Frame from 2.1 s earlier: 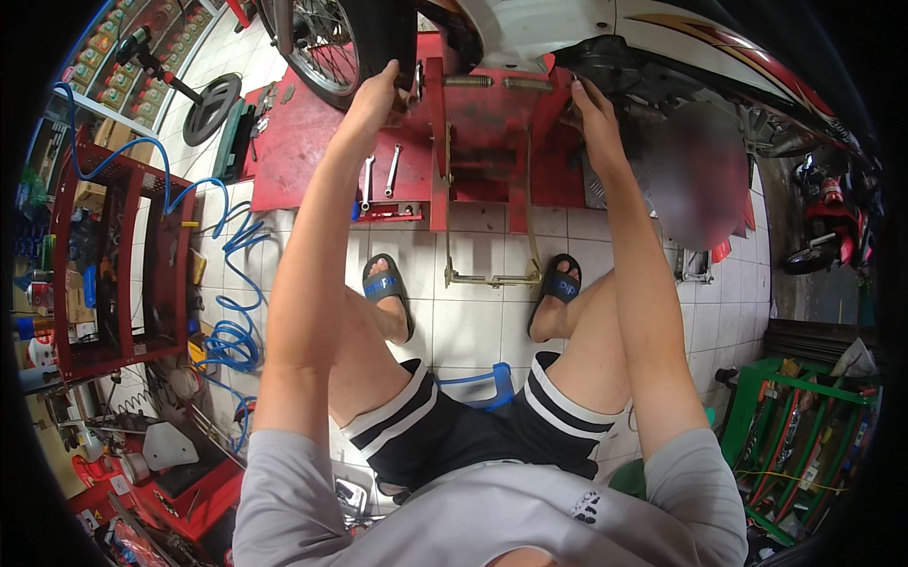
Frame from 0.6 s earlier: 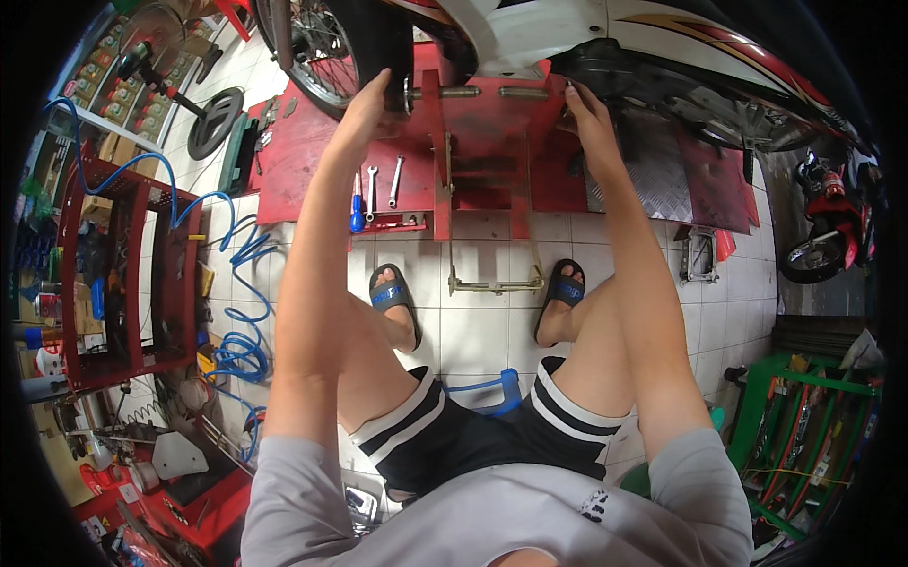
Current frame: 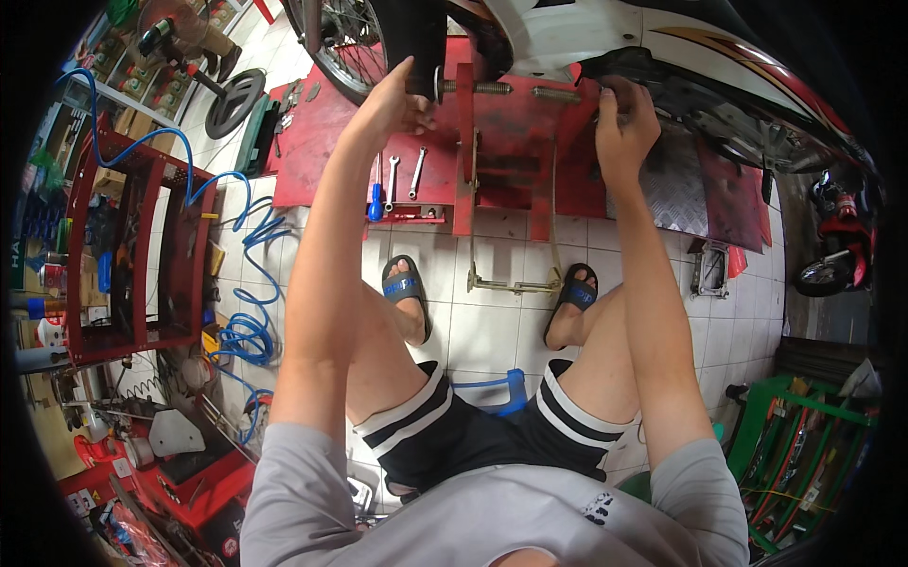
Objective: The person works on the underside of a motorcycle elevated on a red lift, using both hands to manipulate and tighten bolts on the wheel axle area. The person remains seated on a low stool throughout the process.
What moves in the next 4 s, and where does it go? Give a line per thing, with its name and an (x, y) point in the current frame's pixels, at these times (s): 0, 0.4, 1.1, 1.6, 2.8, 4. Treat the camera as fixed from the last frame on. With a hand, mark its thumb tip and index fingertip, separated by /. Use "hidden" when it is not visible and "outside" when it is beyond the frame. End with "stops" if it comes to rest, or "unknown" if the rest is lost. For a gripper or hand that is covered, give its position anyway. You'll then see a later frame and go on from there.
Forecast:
threaded metal clamp screw with round flange: (460, 86) (454, 87) (456, 86) (451, 87) (451, 86) (438, 89)
left hand: (412, 60)/(428, 86) (403, 56)/(425, 92) (407, 59)/(419, 79) (405, 58)/(424, 82) (405, 56)/(424, 87) (407, 60)/(416, 70)
right hand: (599, 92)/(601, 82) (511, 104)/(503, 98) (510, 96)/(503, 97) (509, 94)/(501, 93) (502, 94)/(495, 91) (490, 98)/(482, 95)

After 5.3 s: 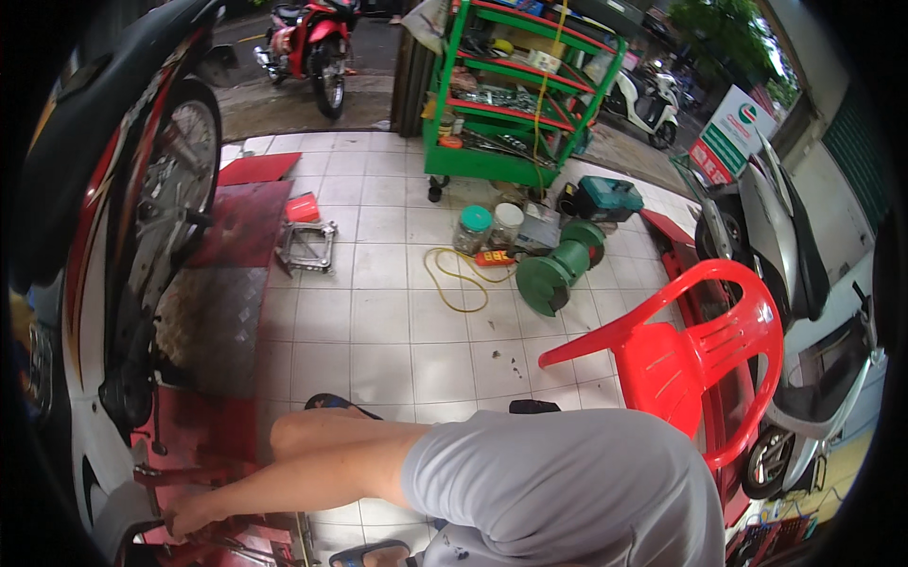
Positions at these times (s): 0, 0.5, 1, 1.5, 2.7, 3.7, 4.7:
left hand: outside/(155, 563) outside/(159, 561) outside outside/(178, 565) outside outside outside
right hand: (183, 539)/(184, 540) (189, 528)/(188, 529) (178, 544)/(176, 541) (166, 530)/(167, 527) (165, 535)/(172, 533) (175, 553)/(163, 538) (176, 554)/(160, 540)

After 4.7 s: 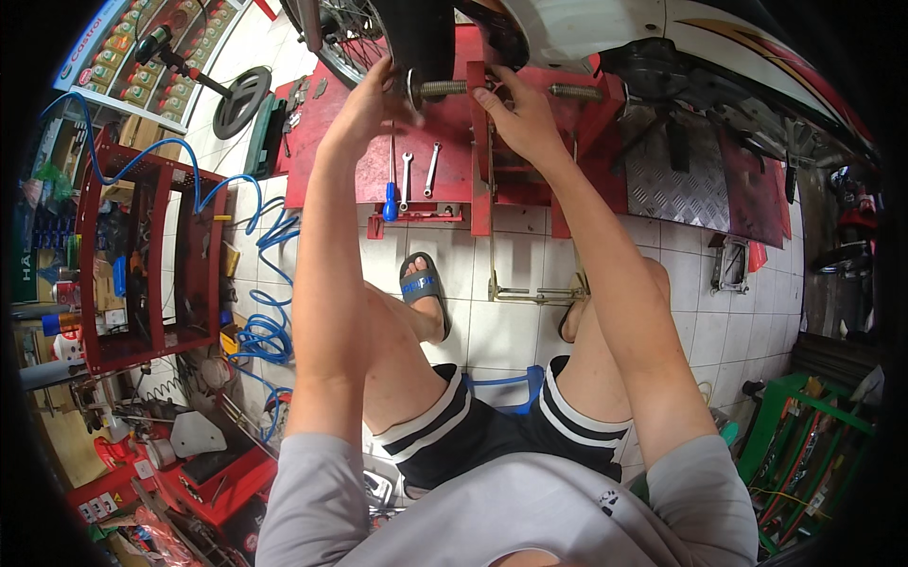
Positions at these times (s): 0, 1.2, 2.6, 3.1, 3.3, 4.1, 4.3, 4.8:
left hand: (395, 64)/(415, 83) (395, 61)/(421, 92) (445, 96)/(453, 73) (442, 101)/(448, 77) (447, 96)/(453, 72) (452, 97)/(454, 74) (454, 92)/(461, 68) (447, 95)/(455, 73)

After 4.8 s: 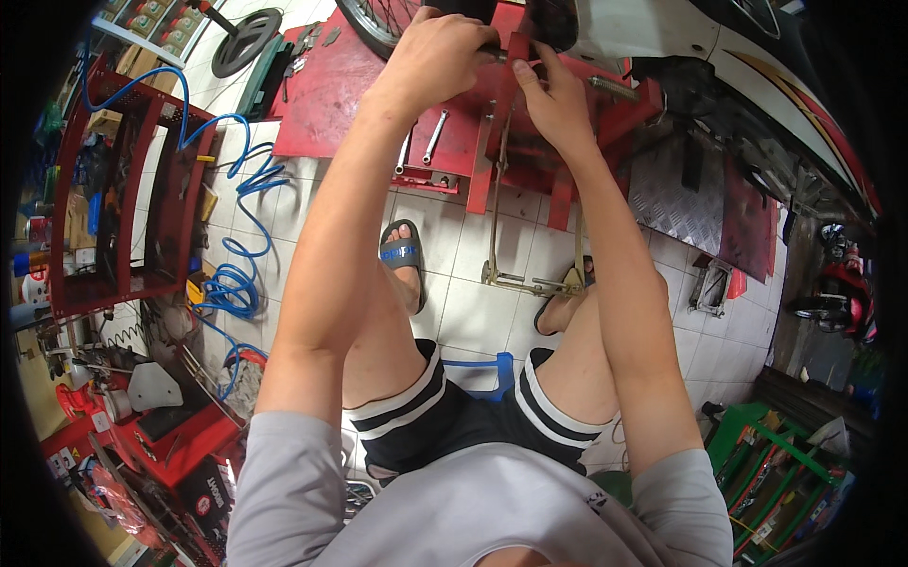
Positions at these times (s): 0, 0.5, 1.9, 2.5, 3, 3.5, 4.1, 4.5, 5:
threaded metal clamp screw with round flange: (491, 54) (489, 54) (491, 55) (493, 54) (492, 54) (495, 56) (497, 55) (413, 214) (413, 214)
left hand: (484, 59)/(497, 40) (478, 50)/(497, 28) (483, 55)/(496, 31) (473, 57)/(489, 35) (479, 54)/(495, 31) (481, 55)/(499, 33) (471, 55)/(488, 37) (449, 92)/(457, 81) (406, 227)/(399, 232)
right hand: (514, 62)/(525, 43) (515, 62)/(527, 45) (517, 63)/(526, 48) (517, 63)/(527, 47) (519, 62)/(528, 46) (520, 62)/(528, 47) (518, 62)/(527, 48) (526, 66)/(538, 47) (526, 86)/(543, 52)

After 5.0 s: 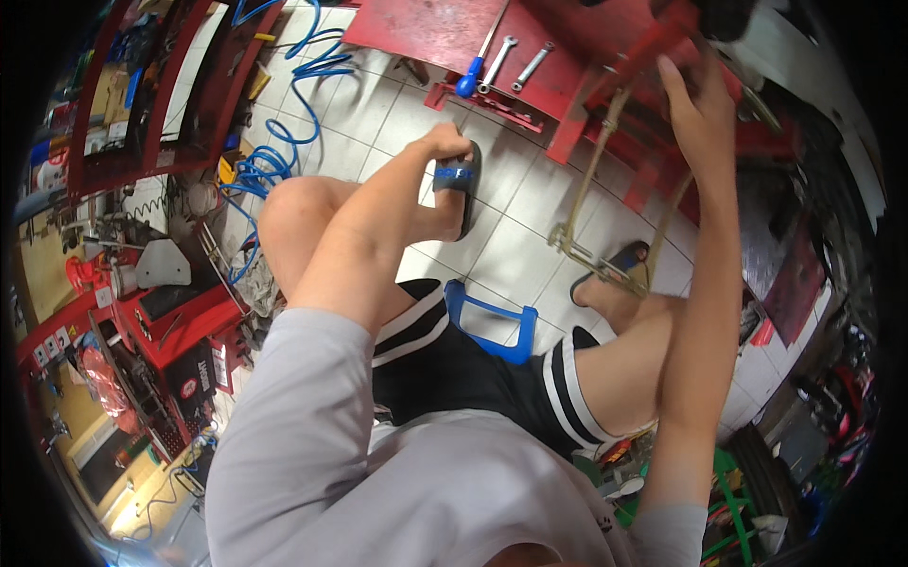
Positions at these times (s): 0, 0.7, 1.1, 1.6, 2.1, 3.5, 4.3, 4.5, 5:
threaded metal clamp screw with round flange: (413, 68) (380, 86) (363, 96) (706, 262) (671, 159) (706, 177) stops
left hand: (469, 151)/(459, 154) (434, 73)/(407, 72) (378, 80)/(383, 78) (709, 263)/(708, 257) (674, 182)/(660, 176) (734, 75)/(718, 69) (737, 89)/(722, 76) (762, 90)/(739, 76) (732, 77)/(708, 77)
right hand: (664, 55)/(689, 29) (653, 178)/(664, 132) (639, 190)/(640, 160) (839, 267)/(810, 249) (851, 308)/(830, 284) (787, 130)/(762, 116) (812, 151)/(799, 118) (830, 162)/(812, 121) (813, 144)/(792, 115)

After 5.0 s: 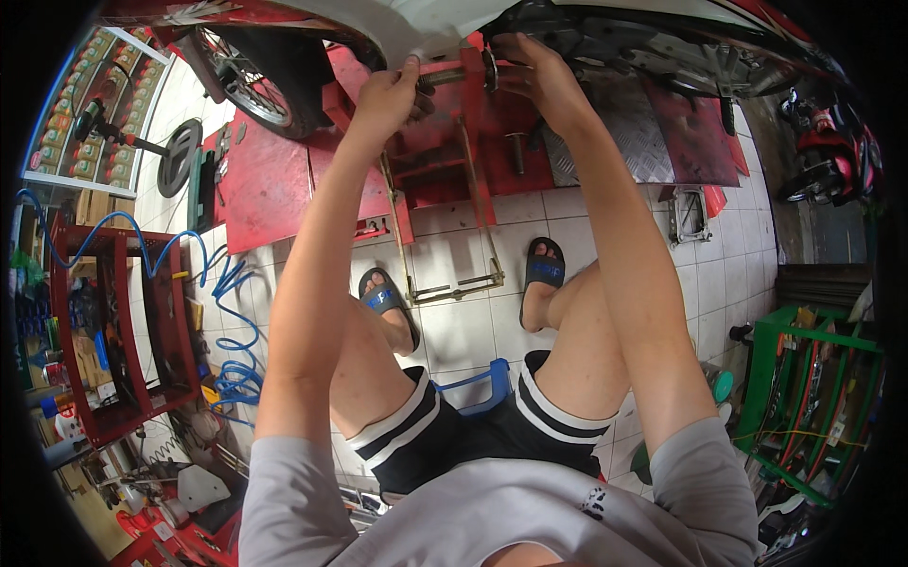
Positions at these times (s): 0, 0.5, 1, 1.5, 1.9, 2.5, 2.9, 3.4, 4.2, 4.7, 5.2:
threaded metal clamp screw with round flange: (454, 75) (456, 75) (466, 73) (466, 72) (480, 72) (477, 72) (485, 71) (487, 59) (483, 60) (488, 72) (490, 70)
left hand: (427, 75)/(425, 91) (441, 81)/(435, 82) (447, 83)/(440, 77) (444, 63)/(448, 84) (451, 69)/(446, 70) (450, 61)/(448, 67) (447, 64)/(447, 66) (452, 73)/(452, 73) (435, 67)/(433, 70) (449, 72)/(450, 65) (455, 72)/(452, 71)
right hand: (519, 36)/(496, 38) (520, 41)/(498, 41) (524, 42)/(507, 43) (515, 47)/(503, 50) (520, 47)/(508, 49) (518, 43)/(499, 48) (525, 52)/(507, 65) (548, 35)/(514, 26) (538, 36)/(511, 30) (540, 33)/(510, 34) (536, 37)/(509, 43)

